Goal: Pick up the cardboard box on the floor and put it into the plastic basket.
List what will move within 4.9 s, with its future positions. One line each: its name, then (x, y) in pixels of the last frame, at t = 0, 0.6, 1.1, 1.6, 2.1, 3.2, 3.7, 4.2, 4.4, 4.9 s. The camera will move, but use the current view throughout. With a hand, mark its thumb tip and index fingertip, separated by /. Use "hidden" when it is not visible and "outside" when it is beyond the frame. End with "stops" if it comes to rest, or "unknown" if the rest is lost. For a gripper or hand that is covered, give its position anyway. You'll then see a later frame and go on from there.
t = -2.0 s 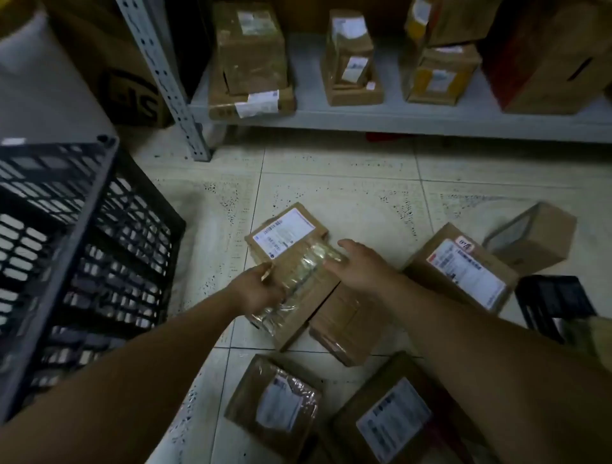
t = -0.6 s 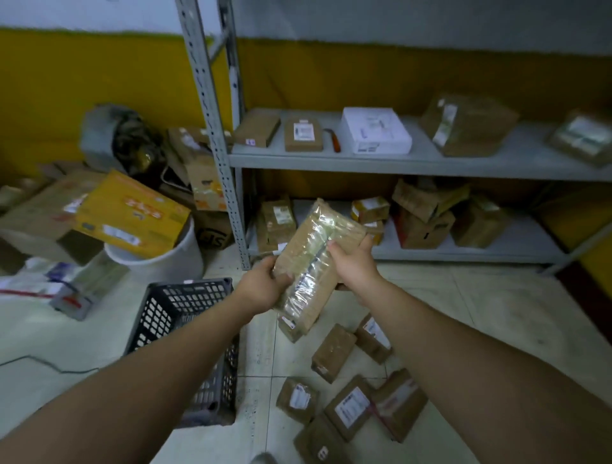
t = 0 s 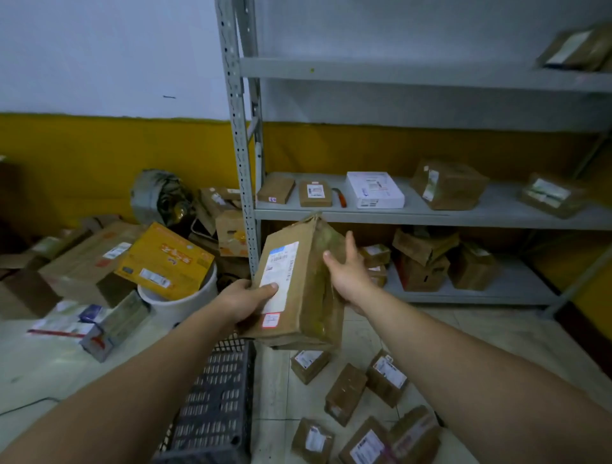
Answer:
taped cardboard box with blue-and-white label: (298, 285) (205, 269) (195, 290) (205, 347) (210, 372) (204, 368) stops
left hand: (281, 279)/(262, 285) (164, 286)/(160, 263) (169, 292)/(168, 285) (185, 352)/(183, 346) (192, 379)/(188, 373) (201, 379)/(189, 361) (204, 332)/(196, 320) (317, 321)/(307, 291) (420, 353)/(398, 316) (469, 387)/(474, 374)
right hand: (322, 244)/(348, 229) (210, 249)/(229, 240) (197, 269)/(211, 261) (208, 332)/(217, 327) (213, 361)/(220, 356) (212, 358)/(218, 355) (229, 312)/(243, 307) (356, 322)/(377, 313) (467, 365)/(484, 354) (536, 400)/(546, 398)

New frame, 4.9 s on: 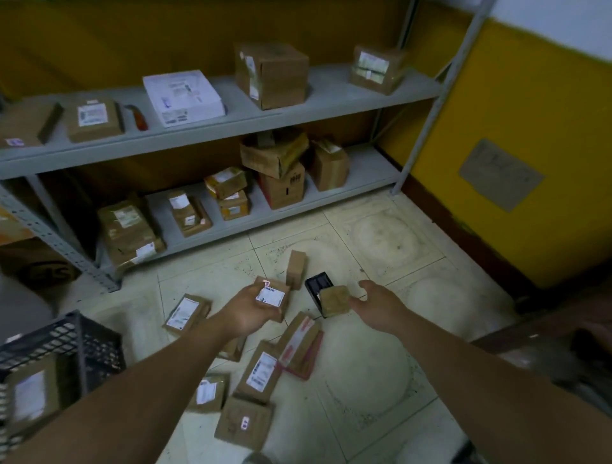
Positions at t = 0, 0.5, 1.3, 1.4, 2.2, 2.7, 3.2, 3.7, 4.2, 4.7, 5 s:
cardboard box with red-and-white tape: (299, 342) (299, 342) (292, 317) (290, 306) (127, 238) outside outside (16, 377) (65, 375) (71, 370) (79, 371)
left hand: (280, 313)/(276, 301) (284, 328)/(280, 321) (288, 328)/(281, 323) (280, 321)/(277, 314) (103, 263)/(95, 250) outside outside (2, 397)/outside (55, 388)/(41, 378) (65, 388)/(50, 373) (66, 389)/(50, 373)
right hand: (346, 295)/(360, 285) (314, 310)/(319, 318) (302, 302)/(314, 292) (300, 287)/(317, 276) (145, 212)/(175, 187) outside outside (20, 369)/(43, 348) (71, 366)/(86, 351) (79, 364)/(91, 346) (79, 367)/(94, 348)

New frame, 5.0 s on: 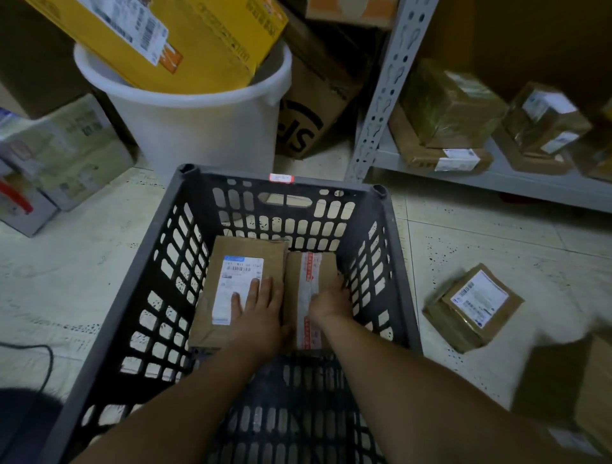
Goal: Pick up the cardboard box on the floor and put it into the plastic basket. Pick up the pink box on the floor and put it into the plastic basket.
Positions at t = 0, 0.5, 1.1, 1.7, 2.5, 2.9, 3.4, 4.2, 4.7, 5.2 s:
left hand: (292, 318)/(277, 274) (280, 291)/(241, 247) unknown
right hand: (316, 292)/(340, 271) (317, 262)/(333, 239) unknown

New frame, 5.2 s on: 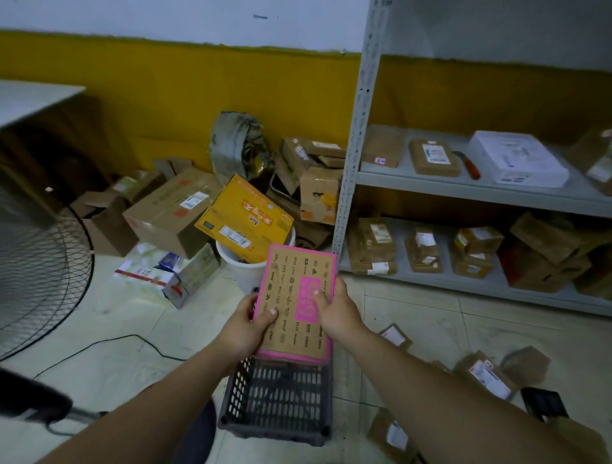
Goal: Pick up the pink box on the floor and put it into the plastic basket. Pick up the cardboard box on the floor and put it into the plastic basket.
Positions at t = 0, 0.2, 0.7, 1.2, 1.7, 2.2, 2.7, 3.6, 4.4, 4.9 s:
pink-edged printed box: (296, 303) (288, 301) (280, 334) (278, 336) (269, 329) (271, 337) stops
left hand: (277, 306)/(268, 294) (268, 305)/(263, 294) (268, 342)/(266, 328) (279, 355)/(266, 331) (271, 348)/(260, 328) (278, 338)/(273, 323) (357, 343)/(346, 312) outside (453, 385)/(435, 372) (436, 394)/(427, 389)
right hand: (314, 286)/(321, 279) (303, 285)/(308, 278) (289, 325)/(293, 322) (289, 329)/(293, 325) (279, 329)/(280, 325) (299, 317)/(303, 321) (418, 345)/(436, 337) outside (485, 391)/(483, 391) (441, 388)/(441, 388)

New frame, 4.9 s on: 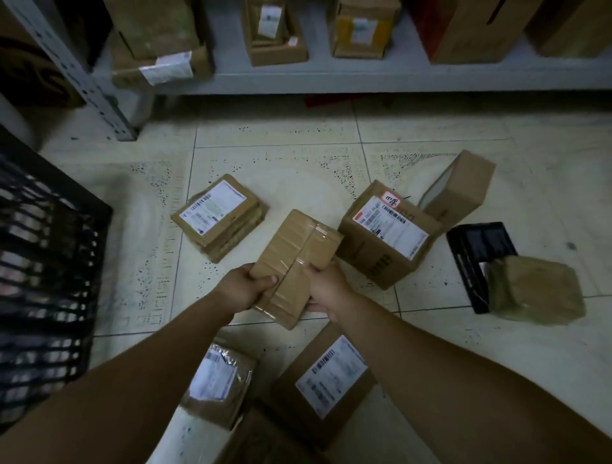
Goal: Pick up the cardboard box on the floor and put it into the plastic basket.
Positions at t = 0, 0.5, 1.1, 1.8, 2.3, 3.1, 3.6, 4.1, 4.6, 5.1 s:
plain cardboard box with clear tape: (295, 268) hidden hidden hidden hidden outside outside outside outside outside

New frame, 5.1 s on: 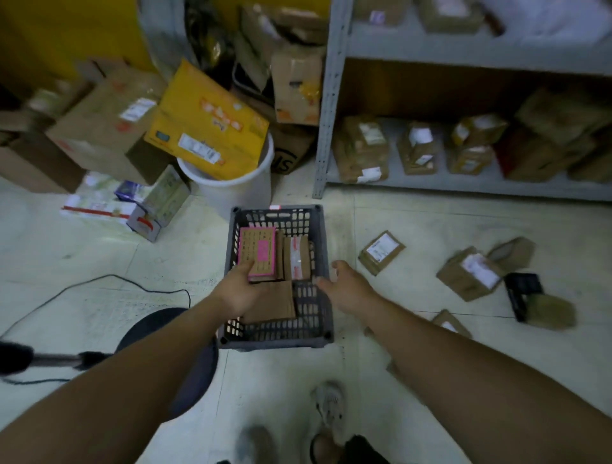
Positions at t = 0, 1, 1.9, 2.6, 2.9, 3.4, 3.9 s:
cardboard box with white label and red sticker: (471, 273) (471, 273) (471, 273) (465, 270) (491, 250) (530, 190) (445, 177)
left hand: (269, 285)/(269, 263) outside (538, 243)/(511, 225) (467, 261)/(458, 258) (492, 240)/(483, 238) (541, 180)/(521, 177) (493, 198)/(468, 199)
right hand: (319, 274)/(329, 267) outside (599, 254)/(599, 264) (495, 269)/(498, 268) (534, 248)/(538, 242) outside (546, 191)/(522, 161)

